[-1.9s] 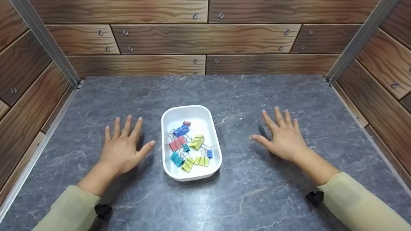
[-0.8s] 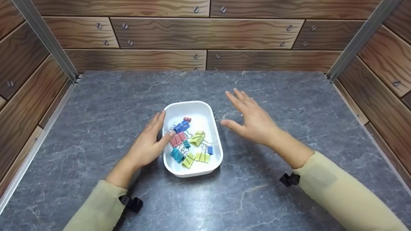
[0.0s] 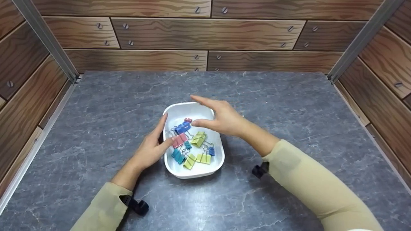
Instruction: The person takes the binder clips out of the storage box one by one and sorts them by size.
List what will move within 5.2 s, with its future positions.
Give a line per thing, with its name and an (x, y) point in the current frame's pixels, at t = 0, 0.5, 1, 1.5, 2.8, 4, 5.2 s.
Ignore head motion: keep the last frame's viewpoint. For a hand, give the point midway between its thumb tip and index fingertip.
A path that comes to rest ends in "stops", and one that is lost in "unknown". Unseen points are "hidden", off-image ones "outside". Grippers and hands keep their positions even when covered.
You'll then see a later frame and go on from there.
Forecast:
large pink binder clip: (180, 140) (180, 140) (180, 140) (180, 140) (182, 128) (235, 102) (230, 109)
right hand: (197, 113) (187, 118) (182, 125) (182, 130) (187, 117) (242, 92) (237, 99)

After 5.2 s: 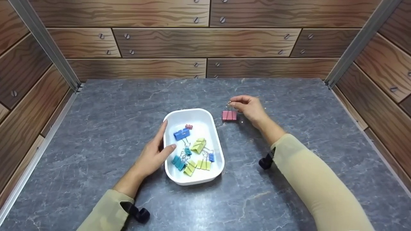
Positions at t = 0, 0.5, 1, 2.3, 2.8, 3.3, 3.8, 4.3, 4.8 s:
right hand: (236, 106) (236, 106) (236, 106) (227, 96) (200, 114) (191, 127) (189, 133) (190, 136) (190, 137)

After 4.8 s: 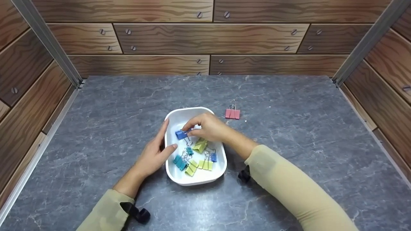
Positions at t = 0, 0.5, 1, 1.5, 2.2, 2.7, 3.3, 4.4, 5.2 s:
large blue binder clip: (182, 134) (182, 134) (183, 134) (190, 136) (197, 123) (224, 106) (250, 103) (256, 112) (254, 115)
right hand: (192, 136) (193, 136) (193, 134) (193, 129) (201, 115) (229, 96) (255, 92) (260, 101) (258, 105)

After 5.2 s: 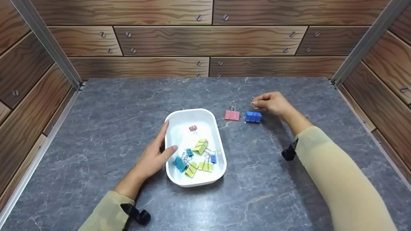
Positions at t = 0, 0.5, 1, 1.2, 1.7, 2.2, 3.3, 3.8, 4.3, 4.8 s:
right hand: (257, 107) (257, 108) (256, 108) (256, 108) (256, 108) (261, 103) (228, 111) (214, 136) (212, 143) (211, 147)

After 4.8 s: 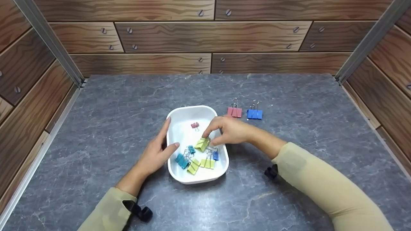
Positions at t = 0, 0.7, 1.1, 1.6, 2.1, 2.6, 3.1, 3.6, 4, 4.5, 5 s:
large yellow-green binder clip: (202, 144) (202, 144) (201, 145) (201, 145) (204, 145) (205, 140) (210, 130) (229, 118) (254, 105) (278, 103) (283, 108)
right hand: (213, 144) (212, 145) (212, 145) (211, 144) (211, 143) (210, 137) (214, 123) (233, 111) (259, 98) (281, 94) (285, 100)

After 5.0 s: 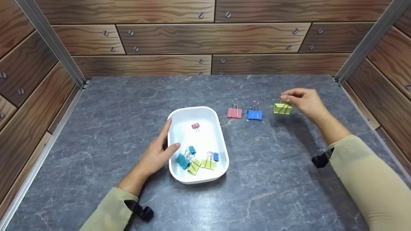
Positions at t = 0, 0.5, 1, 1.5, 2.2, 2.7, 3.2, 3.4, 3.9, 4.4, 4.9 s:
large yellow-green binder clip: (283, 109) (278, 113) (275, 115) stops
right hand: (285, 100) (280, 104) (278, 107) (277, 109) (276, 108) (281, 107) (287, 99) (278, 96) (243, 110) (212, 132) (199, 145)

